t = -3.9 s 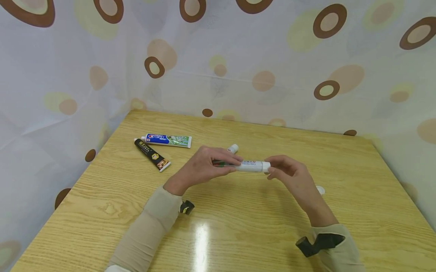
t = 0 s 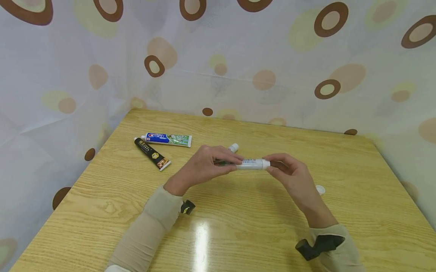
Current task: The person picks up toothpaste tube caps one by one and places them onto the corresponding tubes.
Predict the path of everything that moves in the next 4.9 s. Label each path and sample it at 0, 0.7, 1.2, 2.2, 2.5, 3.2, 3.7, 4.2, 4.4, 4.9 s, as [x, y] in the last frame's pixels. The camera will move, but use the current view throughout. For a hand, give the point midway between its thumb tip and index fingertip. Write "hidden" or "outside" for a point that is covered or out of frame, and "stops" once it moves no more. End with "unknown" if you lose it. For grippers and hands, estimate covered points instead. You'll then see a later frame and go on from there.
green and white toothpaste tube: [240, 164] [241, 165] [241, 166] [240, 164] [239, 164] [235, 166] [234, 170] [233, 177] stops
wide white toothpaste cap: [266, 164] [267, 166] [267, 167] [262, 161] [260, 161] [254, 162] stops
left hand: [243, 166] [244, 167] [245, 169] [244, 168] [243, 168] [242, 170] [239, 172] [239, 166] [235, 158] [210, 142]
right hand: [269, 162] [270, 162] [271, 163] [298, 157] [302, 160] [302, 170] [301, 175] stops

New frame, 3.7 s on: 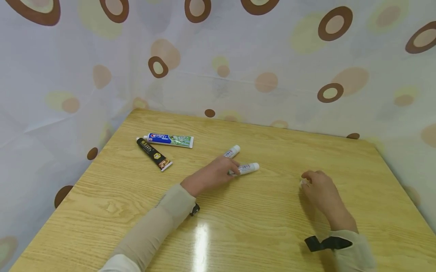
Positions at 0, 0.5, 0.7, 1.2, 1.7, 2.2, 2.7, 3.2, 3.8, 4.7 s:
blue and green toothpaste tube: [170, 140] [170, 140] [170, 140] [170, 140] [169, 139] [174, 139] [187, 143] [187, 143] [191, 146] [196, 146]
left hand: [241, 174] [241, 167] [236, 160] [212, 143] [195, 138] [198, 142] [196, 145] [200, 144] [204, 143] [206, 140]
right hand: [302, 178] [301, 180] [301, 181] [304, 178] [306, 174] [309, 173] [310, 172] stops

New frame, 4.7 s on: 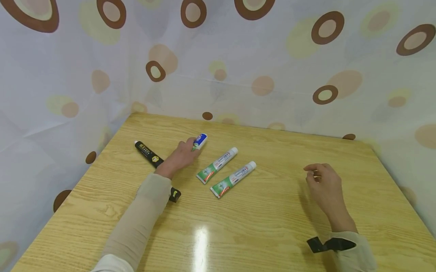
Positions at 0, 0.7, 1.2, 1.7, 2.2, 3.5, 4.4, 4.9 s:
blue and green toothpaste tube: [193, 148] [204, 143] [216, 147] [218, 147] [223, 149] [231, 160] [233, 164] [232, 164]
small white toothpaste cap: hidden hidden hidden [303, 172] [295, 170] [271, 163] [265, 165] [261, 166]
left hand: [203, 142] [214, 141] [222, 149] [225, 150] [228, 152] [235, 161] [236, 166] [236, 167]
right hand: [308, 171] [307, 170] [306, 170] [302, 168] [293, 167] [274, 161] [268, 162] [265, 164]

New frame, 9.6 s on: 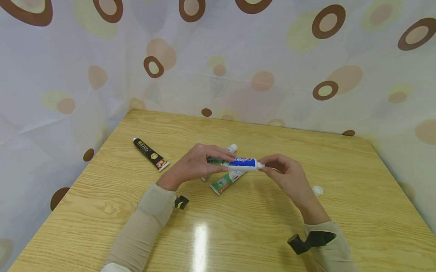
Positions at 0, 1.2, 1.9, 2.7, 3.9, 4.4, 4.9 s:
blue and green toothpaste tube: [232, 163] [232, 164] [232, 163] [233, 163] [232, 162] [229, 159] [219, 151]
small white toothpaste cap: [261, 165] [261, 165] [261, 166] [263, 165] [260, 163] [257, 160] [243, 150]
left hand: [236, 165] [236, 165] [236, 166] [236, 166] [236, 164] [232, 162] [223, 156]
right hand: [265, 164] [265, 162] [266, 162] [264, 163] [265, 161] [270, 159] [287, 160]

